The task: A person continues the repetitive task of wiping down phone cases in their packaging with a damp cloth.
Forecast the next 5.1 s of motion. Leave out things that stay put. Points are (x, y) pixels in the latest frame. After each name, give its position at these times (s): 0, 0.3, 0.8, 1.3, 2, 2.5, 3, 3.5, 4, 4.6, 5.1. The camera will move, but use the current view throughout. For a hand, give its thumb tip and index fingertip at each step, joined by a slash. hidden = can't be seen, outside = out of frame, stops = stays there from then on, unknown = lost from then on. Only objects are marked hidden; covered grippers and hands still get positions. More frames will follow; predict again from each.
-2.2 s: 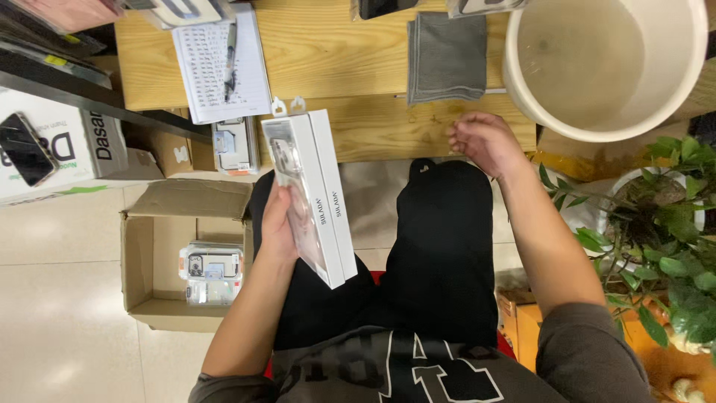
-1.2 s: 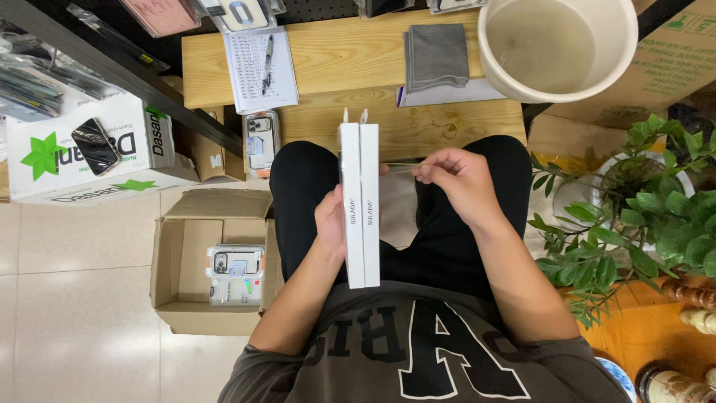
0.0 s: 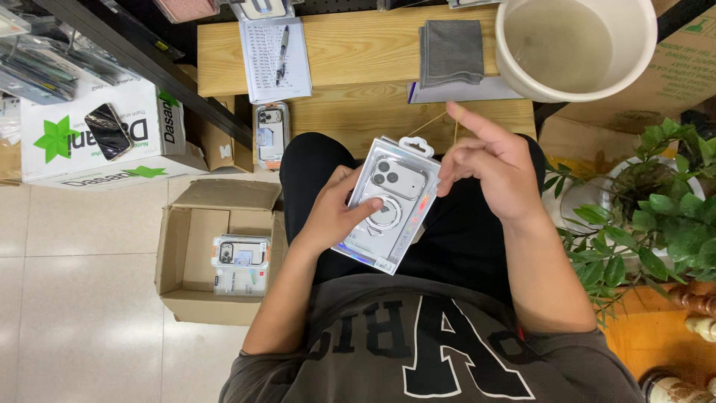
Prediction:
pair of white boxed phone cases: (389, 205) (400, 205) (387, 183) (385, 177) (345, 172) (340, 177) (247, 191) (206, 226) (224, 220) (237, 221) (239, 221)
yellow rubber band: (434, 123) (388, 152) (388, 170) (384, 168) (349, 180) (345, 196) (257, 195) hidden hidden hidden hidden
left hand: (381, 206)/(372, 166) (395, 210)/(384, 167) (374, 188)/(353, 153) (368, 186)/(341, 154) (313, 197)/(293, 157) (313, 220)/(288, 184) (215, 210)/(206, 190) (188, 239)/(175, 240) (212, 232)/(204, 234) (231, 236)/(223, 235) (223, 227)/(216, 231)
right hand: (462, 159)/(448, 110) (422, 160)/(403, 130) (437, 176)/(438, 161) (428, 172)/(423, 169) (397, 167)/(388, 135) (370, 184)/(365, 145) (328, 164)/(318, 133) (322, 207)/(318, 193) (324, 215)/(321, 204) (315, 219)/(316, 211) (312, 216)/(316, 212)

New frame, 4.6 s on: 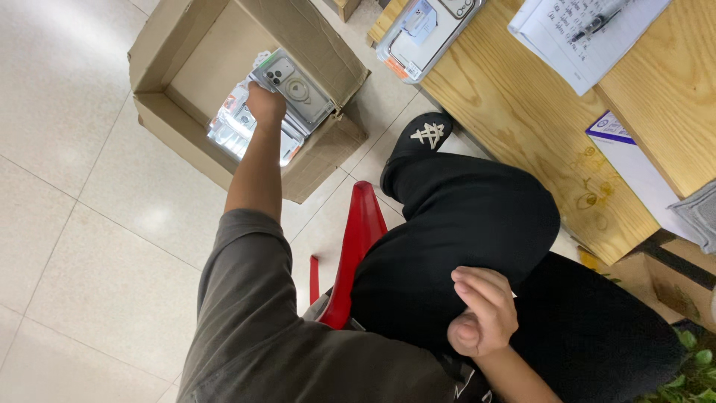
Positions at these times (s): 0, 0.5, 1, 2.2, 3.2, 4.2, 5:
pair of white boxed phone cases: (293, 90) (293, 87) (284, 77) (308, 99) (315, 90) stops
gray cloth: (698, 215) (698, 215) (698, 215) (698, 215) (698, 215) (698, 215) outside
left hand: (273, 99)/(263, 87) (268, 75)/(253, 66) (253, 75)/(253, 64) (289, 101)/(277, 57) (316, 170)/(309, 173) outside (602, 264)/(605, 259)
right hand: (470, 340)/(459, 291) (467, 330)/(455, 287) (460, 328)/(448, 289) (453, 317)/(444, 287) (466, 318)/(454, 294) (698, 352)/(709, 289) outside/(711, 228)

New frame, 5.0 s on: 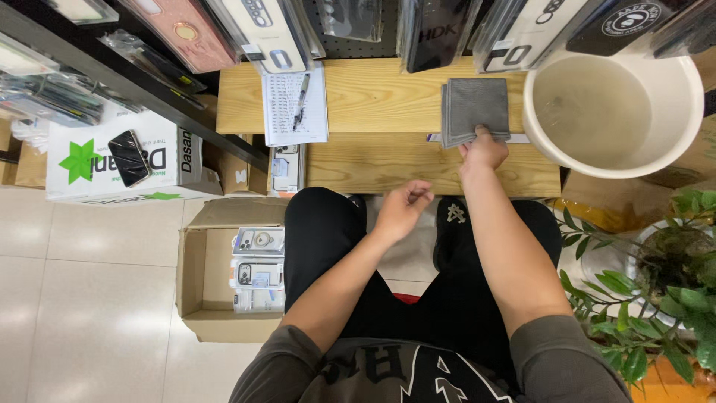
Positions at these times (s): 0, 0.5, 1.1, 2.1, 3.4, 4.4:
gray cloth: (475, 110) (432, 135) (406, 159) (410, 176) (410, 225) (391, 275)
left hand: (429, 199)/(432, 195) (379, 152)/(406, 157) (397, 164)/(407, 163) (403, 167)/(409, 163) (402, 222)/(402, 219) (383, 272)/(379, 282)
right hand: (479, 119)/(493, 131) (452, 156)/(453, 131) (399, 170)/(409, 148) (428, 153)/(414, 154) (422, 219)/(423, 210) (410, 277)/(420, 251)

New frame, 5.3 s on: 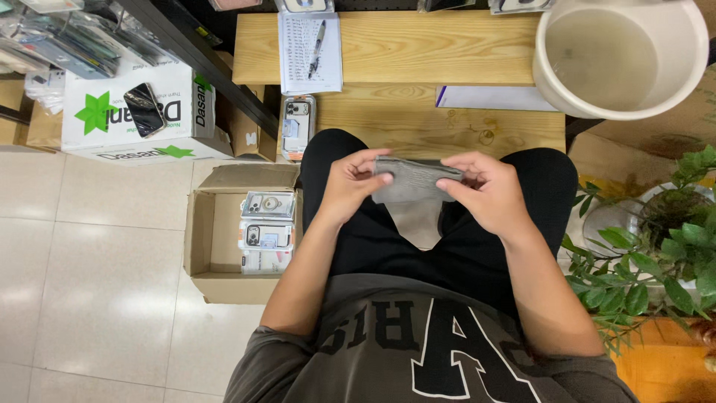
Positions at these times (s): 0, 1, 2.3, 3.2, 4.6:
gray cloth: (416, 179) (431, 190) (475, 187) (474, 175) (482, 140)
phone case in clear plastic pack: (296, 125) (296, 125) (346, 134) (355, 130) (439, 172)
left hand: (389, 180)/(388, 159) (444, 237)/(442, 235) (351, 132)/(337, 130) (352, 134)/(343, 133) (420, 178)/(446, 164)
right hand: (443, 191)/(446, 169) (461, 173)/(440, 174) (503, 173)/(486, 174) (500, 157)/(486, 161) (470, 211)/(474, 153)

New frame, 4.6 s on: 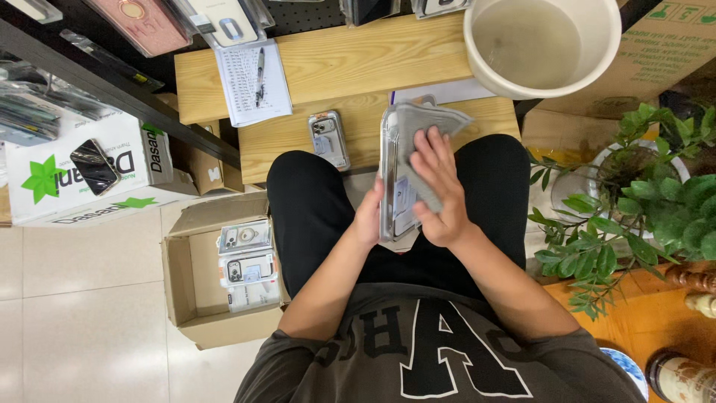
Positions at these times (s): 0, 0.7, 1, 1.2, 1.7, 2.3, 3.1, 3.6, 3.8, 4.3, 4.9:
gray cloth: (425, 140) (389, 194) (385, 216) (433, 198) (406, 147) (392, 202) (417, 210) (379, 163) (371, 184) (369, 226) (424, 189)
phone case in clear plastic pack: (401, 174) (378, 158) (355, 156) (356, 155) (387, 190) (383, 165) (334, 154) (362, 168) (352, 164) (340, 168) (352, 175)
left hand: (381, 184)/(405, 165) (344, 173)/(391, 164) (325, 167)/(379, 150) (340, 170)/(375, 151) (375, 204)/(394, 175) (350, 193)/(391, 174) (347, 184)/(324, 136) (367, 198)/(362, 149) (347, 192)/(352, 147) (344, 176)/(336, 142) (355, 175)/(338, 142)
right hand: (427, 209)/(421, 153) (370, 250)/(357, 211) (391, 262)/(369, 229) (462, 198)/(449, 185) (388, 220)/(389, 154) (374, 267)/(362, 219) (443, 208)/(438, 196) (386, 218)/(372, 164) (378, 231)/(364, 184) (374, 265)/(358, 227) (459, 206)/(441, 187)

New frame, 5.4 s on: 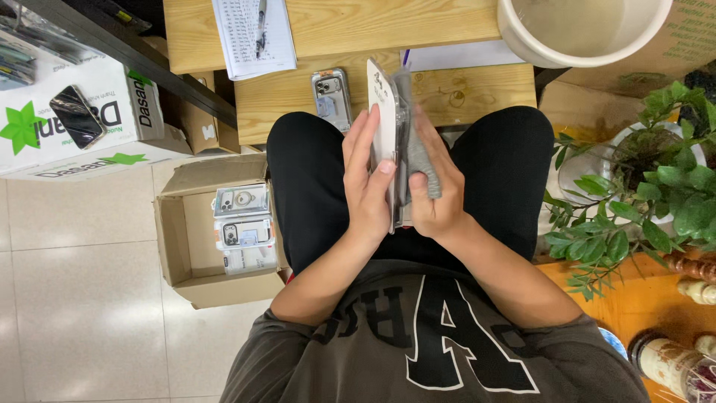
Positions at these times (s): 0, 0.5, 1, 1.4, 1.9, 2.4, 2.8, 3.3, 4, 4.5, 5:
gray cloth: (416, 151) (391, 145) (378, 192) (397, 196) (379, 206) (413, 205) (440, 193) (390, 206) (472, 128) (438, 152) (423, 190)
phone case in clear plastic pack: (388, 143) (377, 150) (359, 134) (336, 141) (358, 151) (357, 155) (325, 148) (334, 159) (385, 138) (380, 142) (353, 125)
left hand: (393, 167)/(373, 115) (375, 156)/(364, 112) (353, 142)/(359, 118) (294, 123)/(344, 108) (315, 138)/(389, 122) (304, 135)/(370, 117) (276, 145)/(325, 110) (282, 156)/(341, 122) (333, 136)/(374, 125) (328, 143)/(376, 132) (308, 133)/(350, 114)
right hand: (417, 182)/(412, 127) (392, 201)/(386, 142) (372, 239)/(363, 195) (412, 227)/(391, 197) (362, 254)/(347, 222) (428, 252)/(402, 224) (455, 214)/(431, 193) (388, 261)/(372, 218) (508, 142)/(473, 142) (455, 189)/(426, 138) (439, 216)/(410, 180)

